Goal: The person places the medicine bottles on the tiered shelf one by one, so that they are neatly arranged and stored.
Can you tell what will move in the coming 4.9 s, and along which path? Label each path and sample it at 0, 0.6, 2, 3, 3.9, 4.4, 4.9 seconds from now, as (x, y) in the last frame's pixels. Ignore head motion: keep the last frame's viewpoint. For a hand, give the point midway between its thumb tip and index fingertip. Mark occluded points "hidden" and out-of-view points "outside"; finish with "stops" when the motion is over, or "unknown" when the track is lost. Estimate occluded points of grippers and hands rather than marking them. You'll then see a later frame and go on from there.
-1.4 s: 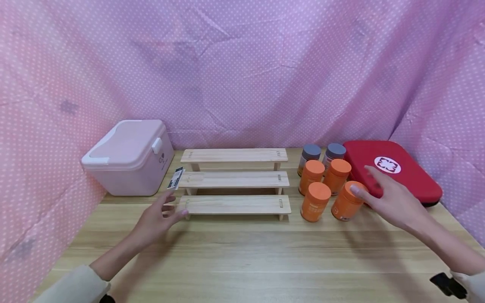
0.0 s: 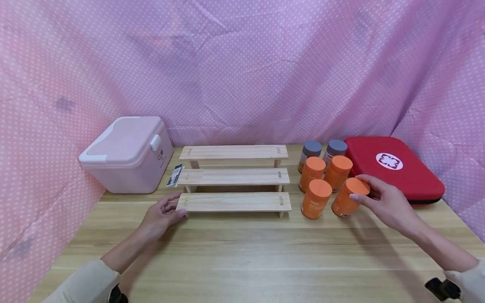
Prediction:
orange medicine bottle: (350, 197) (365, 181) (245, 115) (215, 135) stops
right hand: (355, 188) (376, 172) (240, 101) (204, 124) (224, 113) (297, 137) (331, 168)

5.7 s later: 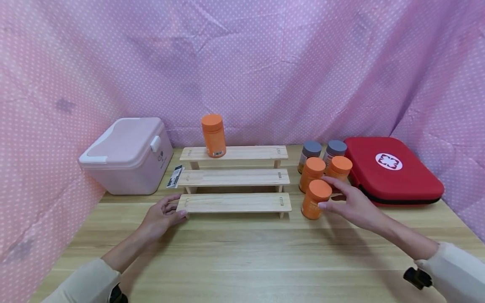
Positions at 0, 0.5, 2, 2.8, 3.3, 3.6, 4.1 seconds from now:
orange medicine bottle: (316, 199) (316, 199) (309, 161) (261, 135) (255, 138) stops
right hand: (321, 192) (320, 191) (315, 152) (259, 123) (252, 127) (252, 127) (267, 121)

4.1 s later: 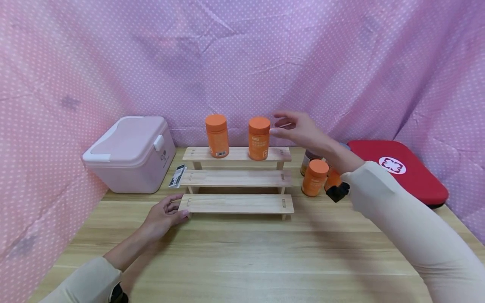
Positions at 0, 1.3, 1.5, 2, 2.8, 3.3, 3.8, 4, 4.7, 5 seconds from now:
orange medicine bottle: (333, 178) (333, 178) (333, 178) (342, 177) (342, 177) (347, 181) (313, 185) (289, 183) (227, 165) (221, 165)
right hand: (271, 123) (352, 155) (352, 156) (345, 166) (345, 166) (353, 170) (319, 176) (295, 172) (223, 155) (214, 155)

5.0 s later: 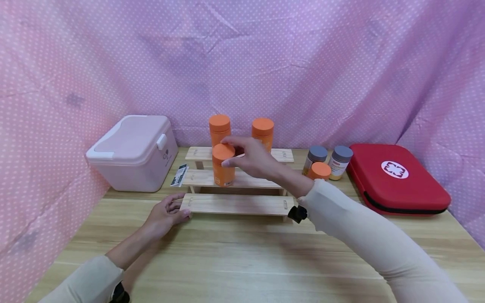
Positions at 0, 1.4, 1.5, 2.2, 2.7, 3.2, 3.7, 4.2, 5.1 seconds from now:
orange medicine bottle: (318, 173) (318, 173) (318, 173) (318, 173) (318, 173) (318, 173) (323, 181) (321, 180) (326, 183)
right hand: (218, 155) (218, 152) (222, 151) (299, 180) (333, 177) (329, 169) (321, 171) (321, 171) (328, 175)

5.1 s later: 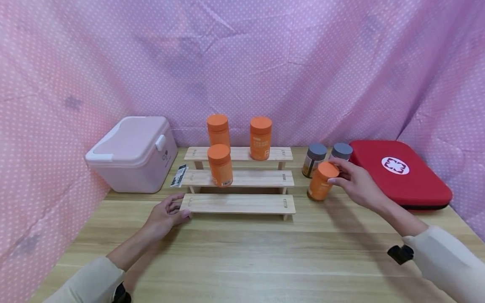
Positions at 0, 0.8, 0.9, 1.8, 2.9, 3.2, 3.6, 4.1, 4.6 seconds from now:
orange medicine bottle: (322, 181) (327, 170) (324, 168) (270, 162) (262, 164) stops
right hand: (327, 172) (332, 161) (329, 158) (271, 153) (262, 154) (262, 154) (275, 153) (319, 162) (345, 167)

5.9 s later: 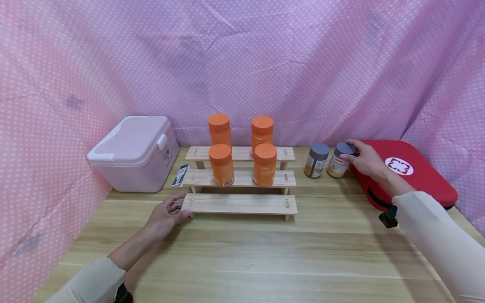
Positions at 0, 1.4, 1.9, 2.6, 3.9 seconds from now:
gray-capped medicine bottle: (340, 160) (345, 188) (303, 196) (233, 197) (220, 195)
right hand: (344, 147) (351, 176) (302, 184) (228, 189) (211, 191)

